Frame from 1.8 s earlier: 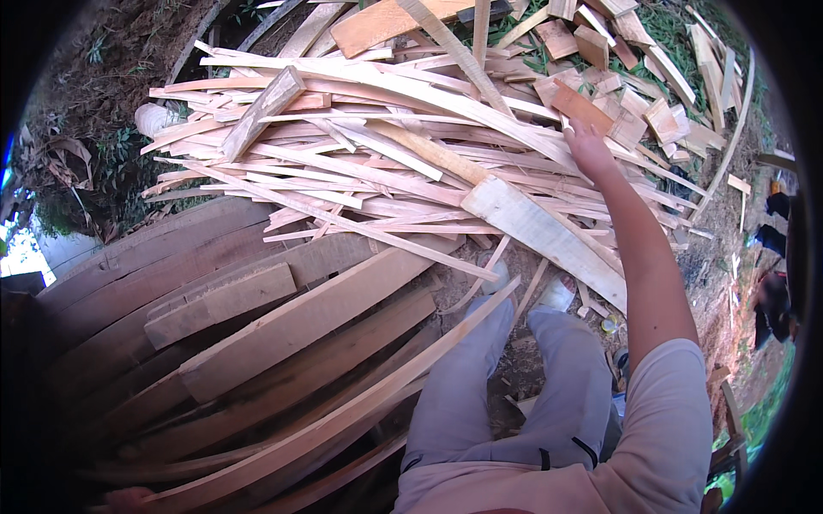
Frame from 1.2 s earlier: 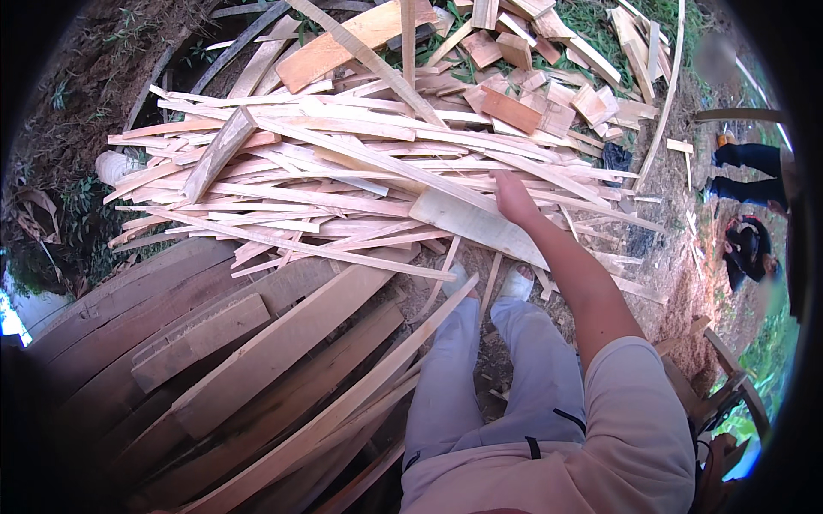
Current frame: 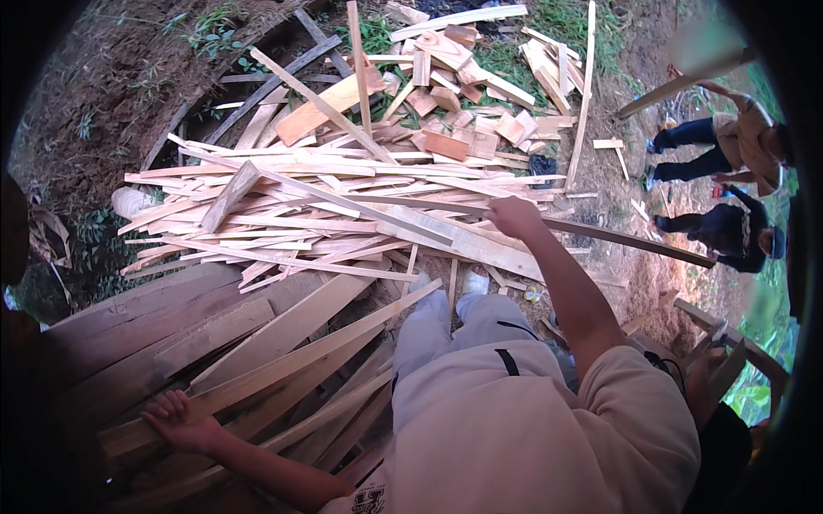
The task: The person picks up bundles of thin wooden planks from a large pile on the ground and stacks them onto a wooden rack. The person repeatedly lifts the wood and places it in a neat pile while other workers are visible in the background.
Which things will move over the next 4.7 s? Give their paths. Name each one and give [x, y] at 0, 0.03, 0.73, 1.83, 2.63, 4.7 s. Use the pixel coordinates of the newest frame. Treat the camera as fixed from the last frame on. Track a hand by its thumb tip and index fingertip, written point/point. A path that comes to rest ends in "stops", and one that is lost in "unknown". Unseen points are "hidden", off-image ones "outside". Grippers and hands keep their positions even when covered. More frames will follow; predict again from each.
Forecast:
bundle of tapered wooden planks: [276, 370] [272, 373] [217, 364] [271, 409] [298, 429] [329, 364]
long thin wooden plank: [527, 220] [532, 218] [510, 231] [268, 422] [291, 437] hidden
left hand: [138, 410]/[162, 418] [141, 411]/[165, 419] [129, 350]/[159, 363] outside/[165, 441] [217, 499]/[232, 493] [92, 388]/[112, 393]
right hand: [488, 218]/[496, 216] [498, 217]/[506, 215] [577, 262]/[586, 247] [407, 354]/[405, 342] [408, 334]/[407, 325] [483, 202]/[484, 190]

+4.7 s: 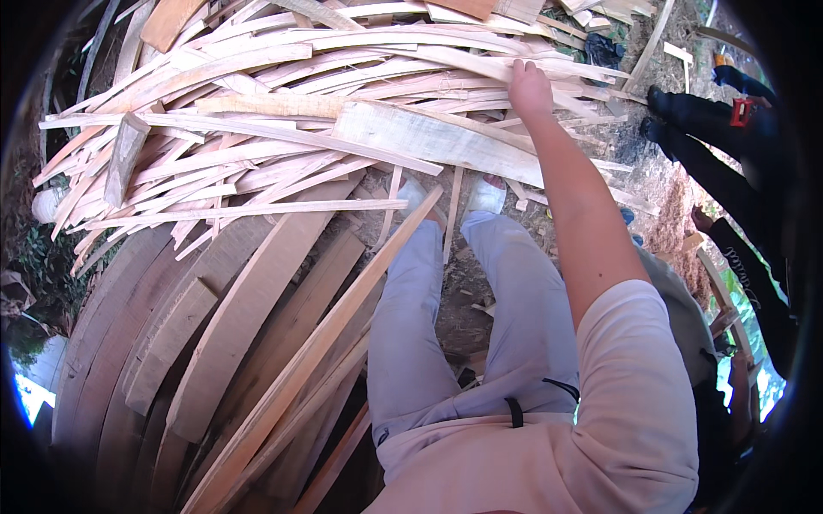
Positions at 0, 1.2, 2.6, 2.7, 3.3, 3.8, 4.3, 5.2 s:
bundle of tapered wooden planks: [298, 373] outside outside outside [228, 443] [217, 461] outside [164, 409]
narrow pale wooden slat: [469, 62] [486, 181] outside outside hidden hidden hidden hidden
long orange-brown wooden plank: hidden hidden hidden hidden [262, 47] [257, 64] [241, 93] [197, 244]
right hand: [515, 87]/[519, 68] [594, 323]/[604, 310] [319, 52]/outside [310, 56]/[312, 1] [313, 43]/[310, 31] [327, 52]/[321, 45] [481, 111]/[474, 109] [649, 343]/[653, 332]

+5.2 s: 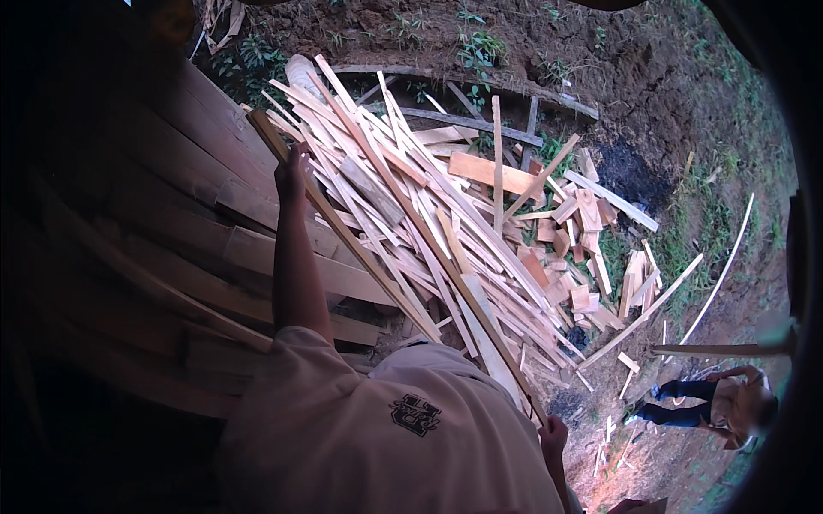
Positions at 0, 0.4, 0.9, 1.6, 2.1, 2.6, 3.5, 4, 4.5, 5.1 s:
bundle of tapered wooden planks: [341, 231] [330, 237] [343, 262] [346, 262] [382, 280] [373, 296] [363, 319] [353, 277] [375, 289] [349, 284]
long orange-brown wooden plank: [431, 240] [374, 250] [348, 247] [323, 204] [340, 221] [324, 268] [331, 308] [330, 268] [342, 279] [322, 285]
left hand: [294, 146]/[302, 143] [278, 155]/[293, 149] [290, 179]/[302, 169] [364, 234]/[366, 210] [373, 251]/[391, 221] [391, 297]/[404, 258] [388, 286]/[382, 301] [312, 211]/[318, 239] [324, 222]/[328, 250] [303, 235]/[310, 261]
right hand: [542, 430]/[545, 427] [537, 432]/[544, 426] [510, 396]/[523, 383] [410, 336]/[417, 286] [412, 328]/[414, 306] [423, 338]/[426, 324] [446, 359]/[451, 344] [541, 433]/[540, 438] [511, 415]/[511, 416] [531, 412]/[533, 414]

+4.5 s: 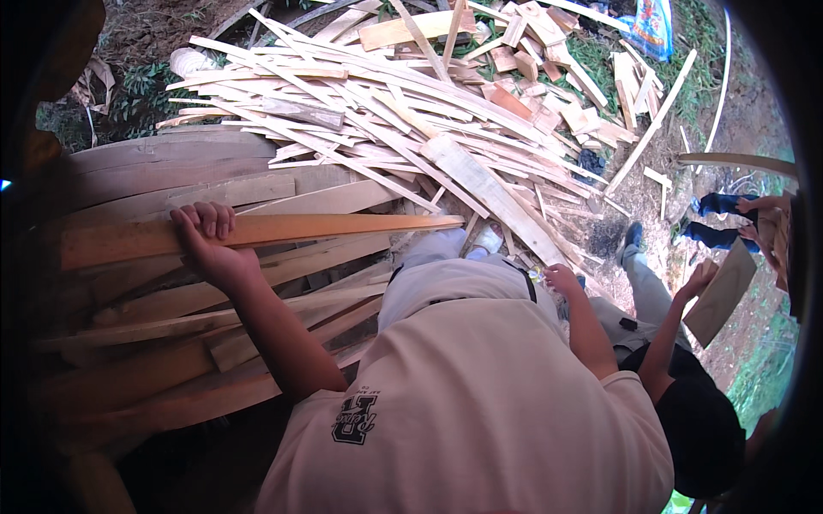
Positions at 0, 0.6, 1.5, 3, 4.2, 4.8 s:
bundle of tapered wooden planks: [264, 229] [237, 241] [291, 246] [313, 236] hidden [329, 220]
long orange-brown wooden plank: [257, 229] [233, 241] [291, 246] [313, 236] hidden [329, 220]
left hand: [172, 210]/[196, 226] [169, 231]/[194, 245] [137, 282]/[161, 278] [130, 259]/[150, 256] unknown
right hand: [544, 271]/[546, 272] [566, 261]/[570, 262] [443, 186]/[449, 182] [405, 116]/[404, 103] [461, 108]/[462, 103] [460, 94]/[458, 85]

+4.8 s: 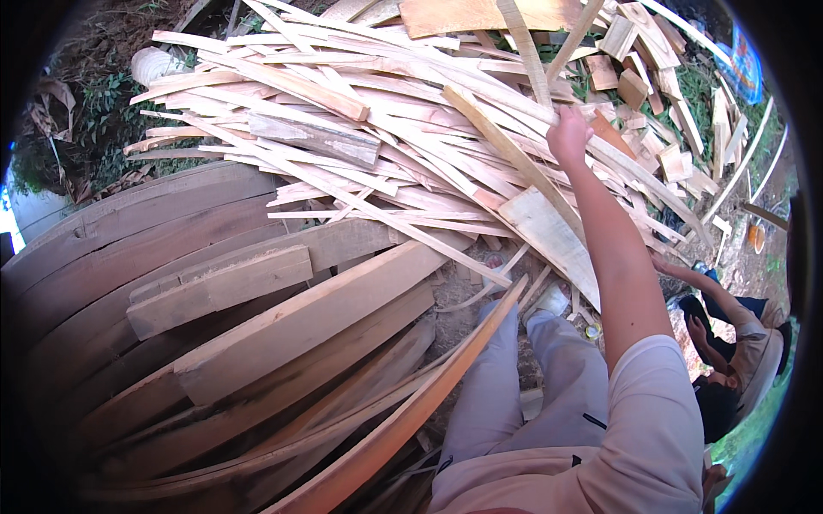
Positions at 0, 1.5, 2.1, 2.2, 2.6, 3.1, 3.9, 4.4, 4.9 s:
bundle of tapered wooden planks: [405, 421] outside outside outside outside outside outside outside outside
long orange-brown wooden plank: [405, 421] outside outside outside outside hidden hidden hidden hidden
long yellowish wooden plank: [553, 122] [609, 259] [345, 104] [288, 158] [242, 459] [224, 485] outside outside outside
right hand: [561, 127]/[559, 113] [610, 304]/[609, 288] [617, 369]/[619, 353] [613, 386]/[613, 369] [563, 421]/[564, 398] [505, 408]/[499, 390] [592, 364]/[597, 354] [633, 364]/[636, 360] [631, 344]/[635, 333]

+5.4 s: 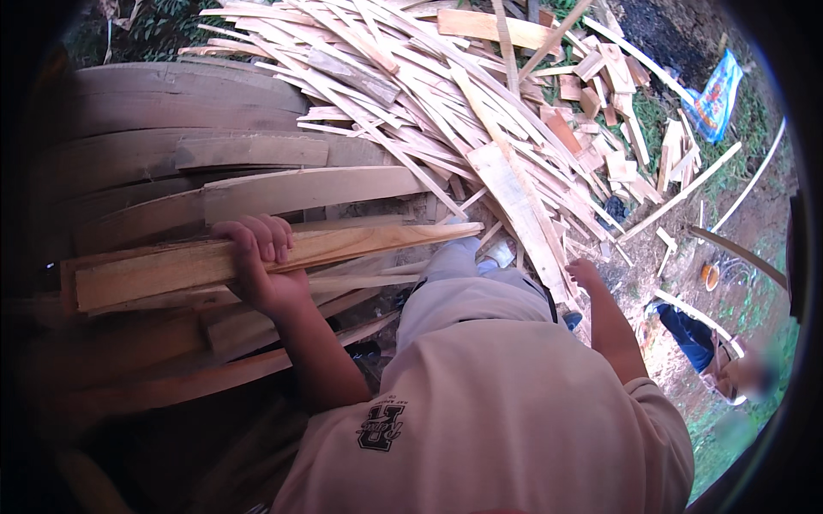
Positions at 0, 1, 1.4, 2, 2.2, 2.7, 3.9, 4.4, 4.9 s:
bundle of tapered wooden planks: [285, 251] [220, 195] [265, 190] [354, 215] [357, 215] [352, 207] [354, 198] [364, 198] hidden
long yellowish wooden plank: [285, 249] [215, 192] [265, 190] hidden hidden hidden hidden hidden hidden
thick grey weathered wood block: [352, 76] [352, 76] [352, 76] [352, 76] [352, 76] [352, 76] [345, 80] [471, 65] [472, 69]
left hand: [242, 232]/[250, 238] [240, 164]/[241, 177] [192, 198]/[207, 207] [172, 185]/[175, 199] [172, 191]/[177, 209] [171, 189]/[182, 207] [175, 204]/[181, 216] [185, 203]/[184, 216] unknown
right hand: [565, 268]/[568, 269] [549, 246]/[552, 249] [482, 207]/[487, 213] [382, 115]/[390, 109] [392, 114]/[404, 108] [346, 120]/[349, 113] [372, 90]/[375, 97] [506, 107]/[515, 99] [463, 154]/[465, 150]

